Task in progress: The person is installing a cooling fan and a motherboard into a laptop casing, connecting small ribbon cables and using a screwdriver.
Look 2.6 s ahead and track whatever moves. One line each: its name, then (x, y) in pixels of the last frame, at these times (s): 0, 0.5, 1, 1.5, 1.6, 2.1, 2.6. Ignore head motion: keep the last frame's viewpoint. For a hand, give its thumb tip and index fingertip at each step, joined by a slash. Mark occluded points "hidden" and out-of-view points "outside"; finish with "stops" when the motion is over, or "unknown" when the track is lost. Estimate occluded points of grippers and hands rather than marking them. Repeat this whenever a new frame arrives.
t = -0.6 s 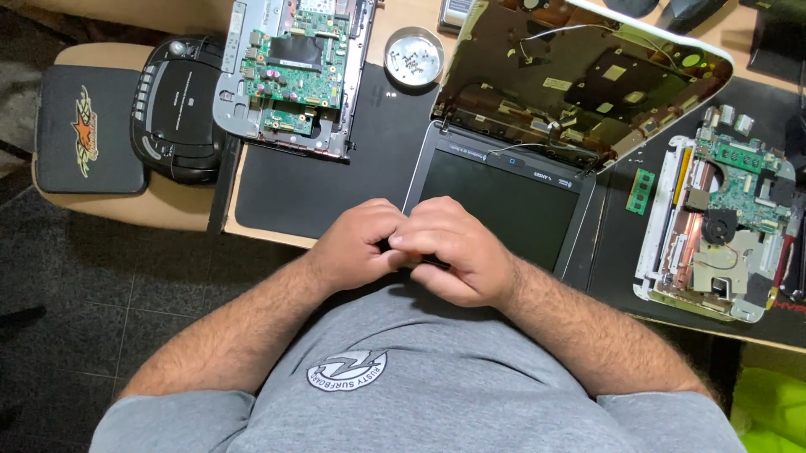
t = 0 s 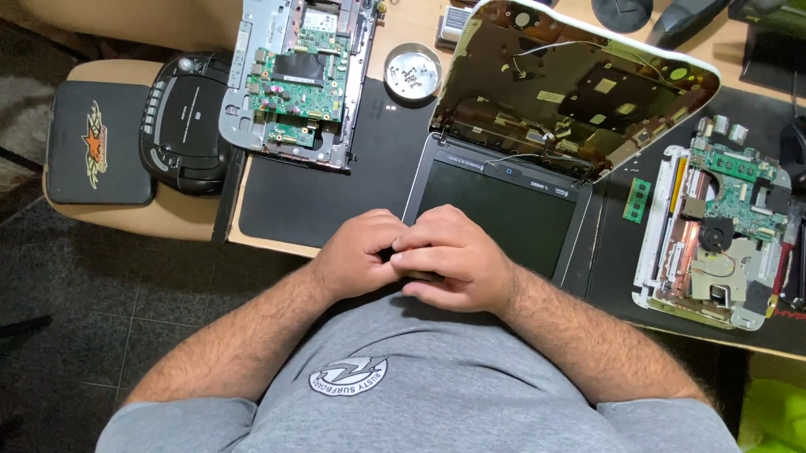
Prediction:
orange-handled screwdriver: hidden (411, 265) (413, 265) (418, 256) (420, 254) (425, 244) (443, 234)
left hand: (416, 257)/(402, 258) (417, 261)/(408, 261) (412, 264)/(406, 263) (412, 260)/(406, 267) (412, 258)/(402, 257) (403, 264)/(402, 241) (411, 238)/(411, 239)
right hand: (403, 286)/(389, 262) (407, 270)/(387, 252) (414, 266)/(391, 256) (418, 262)/(392, 254) (415, 268)/(394, 260) (418, 251)/(407, 231) (440, 241)/(439, 220)

